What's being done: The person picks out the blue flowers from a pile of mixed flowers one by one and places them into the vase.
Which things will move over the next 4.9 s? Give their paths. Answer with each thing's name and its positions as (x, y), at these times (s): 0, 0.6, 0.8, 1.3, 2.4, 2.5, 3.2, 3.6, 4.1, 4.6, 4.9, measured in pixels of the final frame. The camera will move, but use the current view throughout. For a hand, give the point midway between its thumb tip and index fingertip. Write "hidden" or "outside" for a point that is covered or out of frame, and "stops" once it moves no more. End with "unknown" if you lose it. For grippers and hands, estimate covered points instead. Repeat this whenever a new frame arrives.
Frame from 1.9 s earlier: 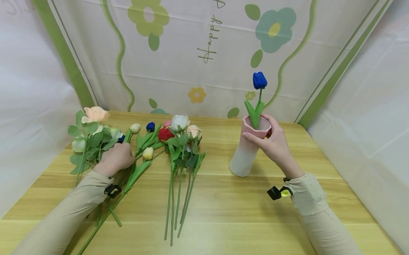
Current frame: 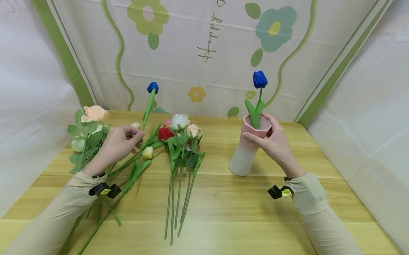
blue tulip: (144, 122) (152, 125) (154, 125) (158, 126) (164, 127) (165, 128) (173, 130) (182, 133) (187, 139) (188, 141) (190, 142)
left hand: (142, 136) (149, 139) (150, 140) (152, 141) (160, 145) (160, 145) (168, 150) (175, 155) (180, 161) (181, 163) (182, 164)
right hand: (253, 124) (260, 119) (263, 117) (267, 117) (256, 127) (252, 129) (214, 139) (199, 147) (194, 152) (190, 156) (188, 159)

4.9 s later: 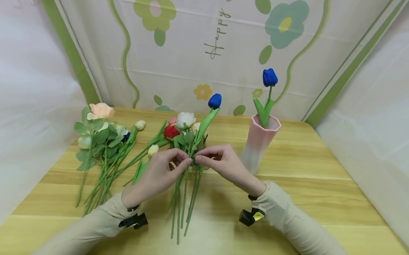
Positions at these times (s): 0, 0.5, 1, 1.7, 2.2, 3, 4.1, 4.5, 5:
blue tulip: (197, 142) (201, 144) (201, 144) (202, 145) (208, 140) (212, 131) (180, 118) (178, 112) (183, 100)
left hand: (189, 164) (192, 166) (193, 170) (195, 172) (196, 172) (193, 175) (193, 181) stops
right hand: (195, 159) (193, 163) (194, 163) (195, 164) (204, 156) (210, 146) (197, 129) (195, 121) (202, 108)

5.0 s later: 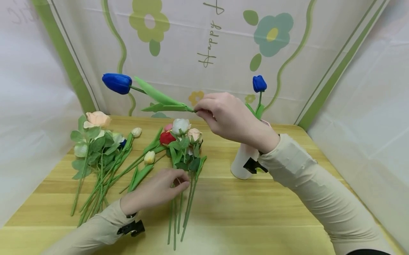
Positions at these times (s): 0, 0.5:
blue tulip: (178, 106) (186, 95)
right hand: (195, 113) (202, 104)

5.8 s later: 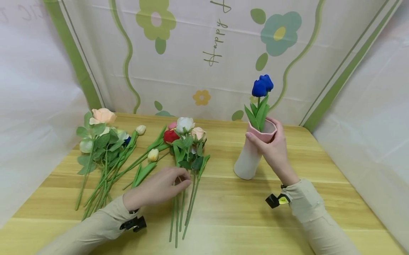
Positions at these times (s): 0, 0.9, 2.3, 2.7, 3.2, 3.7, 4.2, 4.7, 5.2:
cream-white tulip: (127, 154) (127, 154) (147, 154) (153, 148) (157, 145) (171, 152) (179, 157) (183, 160) (184, 162)
left hand: (190, 184) (118, 150) (138, 163) (142, 161) (149, 161) (167, 167) (176, 173) (180, 176) (183, 179)

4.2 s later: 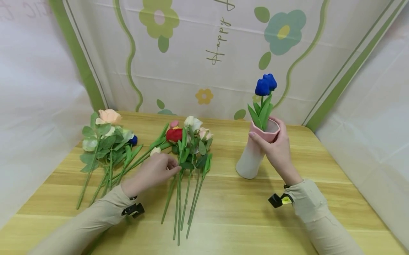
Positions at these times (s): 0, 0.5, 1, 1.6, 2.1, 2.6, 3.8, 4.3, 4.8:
cream-white tulip: (181, 156) (185, 159) (186, 161) (192, 160) (188, 159) stops
white rose with leafy stem: (97, 147) (97, 147) (97, 147) (97, 147) (97, 147) (97, 147) (109, 136) (106, 136) (89, 133)
left hand: (178, 172) (182, 175) (185, 178) (189, 180) (171, 170) (115, 156) (95, 159) (88, 149) (72, 146)

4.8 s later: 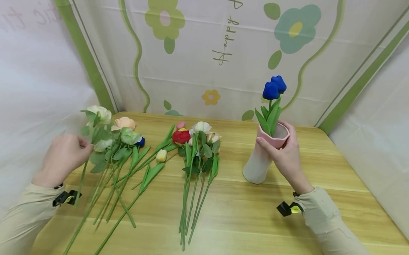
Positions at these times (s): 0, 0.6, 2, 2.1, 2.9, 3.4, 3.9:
white rose with leafy stem: (91, 140) (99, 146) stops
pale green rose with leafy stem: (118, 157) (118, 157) (118, 157) (118, 157) (117, 158) (113, 151) (102, 147)
left hand: (79, 150) (91, 161) (109, 169) (108, 171) (107, 173) (103, 161) (89, 152)

